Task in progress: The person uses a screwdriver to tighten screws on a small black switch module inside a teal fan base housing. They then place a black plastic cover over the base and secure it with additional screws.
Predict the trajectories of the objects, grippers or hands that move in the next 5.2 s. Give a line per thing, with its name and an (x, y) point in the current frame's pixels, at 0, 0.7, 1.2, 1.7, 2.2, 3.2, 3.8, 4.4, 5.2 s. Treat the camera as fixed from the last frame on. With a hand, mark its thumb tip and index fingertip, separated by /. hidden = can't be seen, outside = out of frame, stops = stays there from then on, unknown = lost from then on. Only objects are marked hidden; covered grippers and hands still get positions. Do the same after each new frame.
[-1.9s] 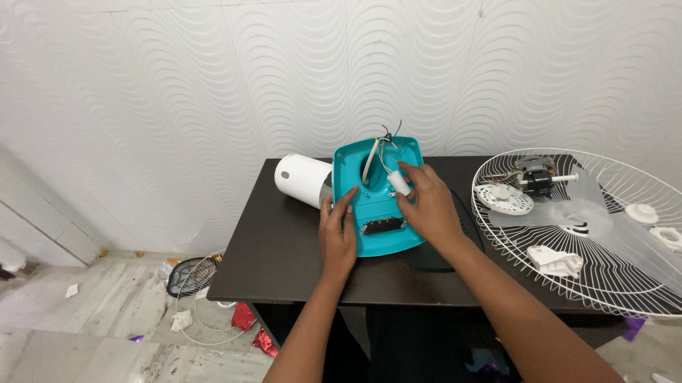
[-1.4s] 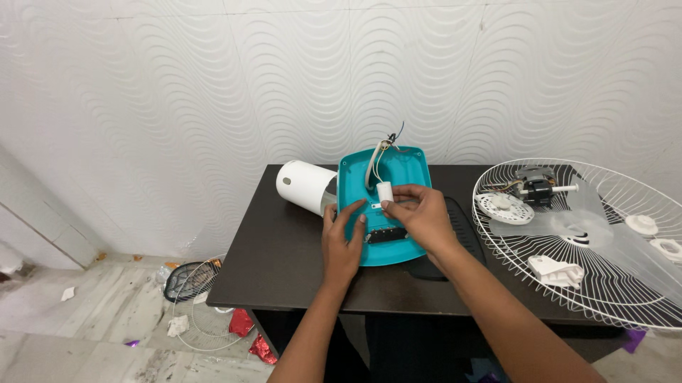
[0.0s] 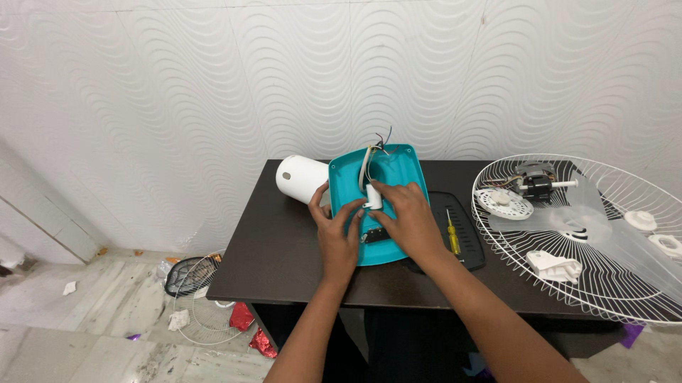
small metal screw: hidden hidden hidden hidden hidden hidden (435, 227) (360, 211) (371, 211)
right hand: (373, 215)/(375, 182) (376, 214)/(376, 181) (376, 213)/(376, 182) (376, 213)/(378, 186) (376, 213)/(378, 185) (463, 266)/(458, 256) (441, 237)/(439, 227) (364, 216)/(363, 208) (375, 219)/(377, 210)

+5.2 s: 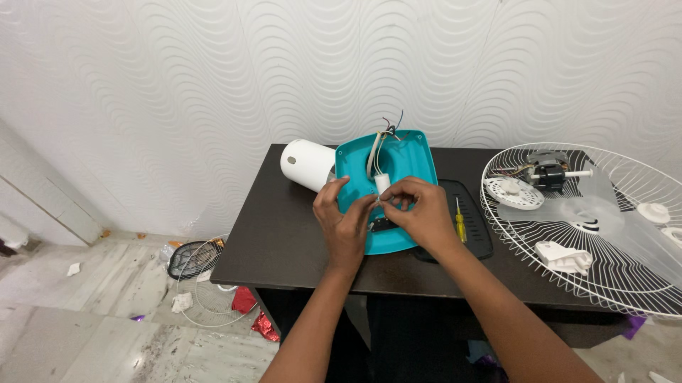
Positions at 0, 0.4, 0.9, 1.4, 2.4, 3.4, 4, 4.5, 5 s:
right hand: (382, 207)/(384, 199) (386, 206)/(387, 198) (387, 205)/(386, 198) (389, 205)/(390, 198) (382, 207)/(382, 164) (392, 193)/(384, 172) (388, 191)/(380, 172) (387, 191)/(376, 170) (387, 197)/(376, 168)

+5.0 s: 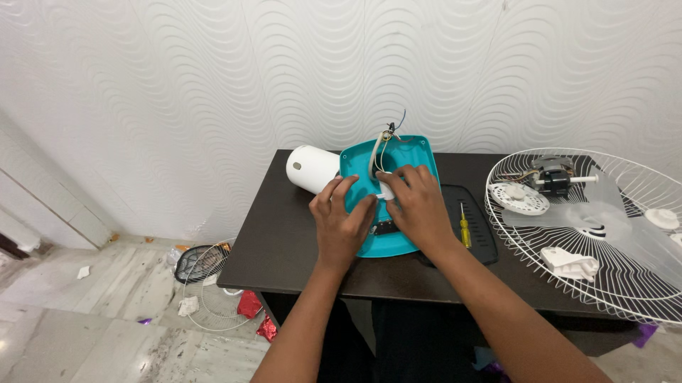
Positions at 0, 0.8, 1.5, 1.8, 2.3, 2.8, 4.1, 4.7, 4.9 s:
yellow-handled screwdriver: (465, 230) (465, 230) (465, 227) (464, 228) (428, 214) (396, 214) stops
right hand: (389, 202)/(378, 174) (389, 202)/(376, 172) (458, 234)/(472, 222) (465, 237)/(473, 226) (432, 221)/(434, 207) (404, 225)/(405, 215) (389, 219)/(404, 219) (384, 216)/(404, 219) (388, 221)/(403, 212)

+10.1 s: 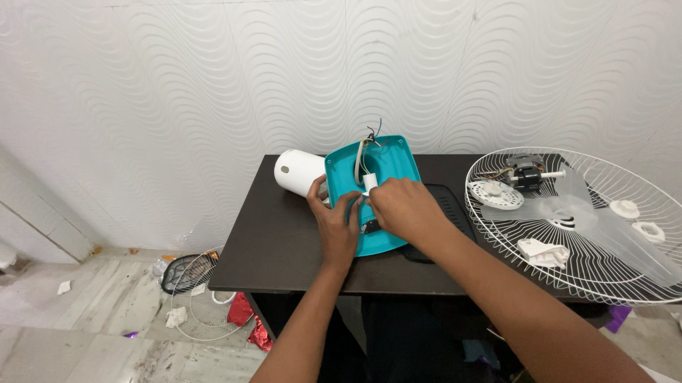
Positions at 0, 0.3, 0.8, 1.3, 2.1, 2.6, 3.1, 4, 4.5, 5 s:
yellow-handled screwdriver: hidden hidden hidden hidden (453, 231) (445, 234) (441, 246) (456, 288) (502, 244) (425, 177)
black plastic base cover: (438, 222) (438, 222) (438, 222) (438, 222) (438, 222) (438, 222) (438, 222) (448, 228) (466, 226) (413, 208)
left hand: (361, 201)/(359, 195) (361, 201)/(360, 194) (361, 200)/(360, 195) (361, 200)/(359, 194) (358, 202)/(357, 195) (358, 199)/(348, 174) (376, 221)/(351, 181) (343, 207)/(326, 183) (330, 206)/(324, 182) (377, 233)/(374, 228)
right hand: (370, 204)/(385, 205) (368, 200)/(384, 204) (370, 197)/(384, 199) (372, 196)/(382, 204) (444, 231)/(449, 230) (438, 237)/(443, 234) (433, 250)/(443, 245) (455, 267)/(456, 257) (500, 201)/(507, 200) (433, 155)/(430, 149)

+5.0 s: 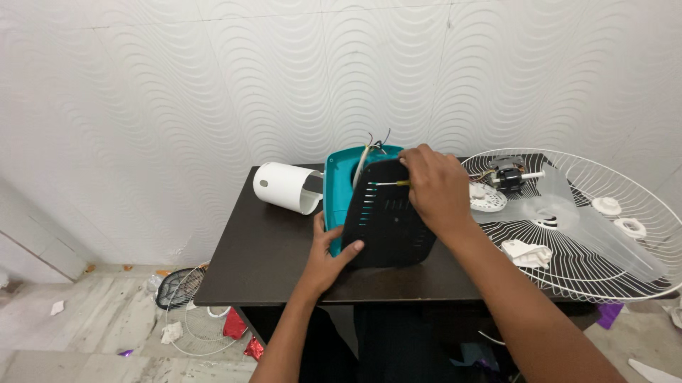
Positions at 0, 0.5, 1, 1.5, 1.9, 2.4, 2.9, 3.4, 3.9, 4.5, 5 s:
teal fan base housing: (360, 197) (365, 207) (365, 207) (367, 204) (367, 201) (365, 199) (367, 198) (369, 200) stops
yellow-handled screwdriver: (400, 183) (437, 213) (437, 227) (434, 226) (434, 223) (432, 225) (428, 225) (430, 224) (433, 205) (437, 190) (436, 192)
black plastic base cover: (390, 214) (371, 201) (374, 198) (367, 193) (368, 195) (367, 197) (369, 197) (370, 198) (369, 196) (377, 198) (372, 202)
left hand: (359, 239)/(358, 234) (348, 227)/(351, 224) (338, 224)/(332, 220) (331, 225)/(323, 219) (333, 226)/(324, 223) (332, 226)/(324, 221) (335, 222)/(322, 207) (343, 229)/(326, 208) (340, 209)/(316, 174) (345, 169)/(342, 143) (356, 178)/(334, 150)
right hand: (406, 161)/(402, 156) (419, 195)/(427, 188) (412, 220)/(411, 215) (412, 220)/(415, 200) (414, 221)/(415, 201) (411, 224)/(413, 211) (411, 221)/(414, 209) (412, 224)/(415, 208) (418, 205)/(422, 186) (418, 182)/(421, 175) (412, 184)/(415, 180)

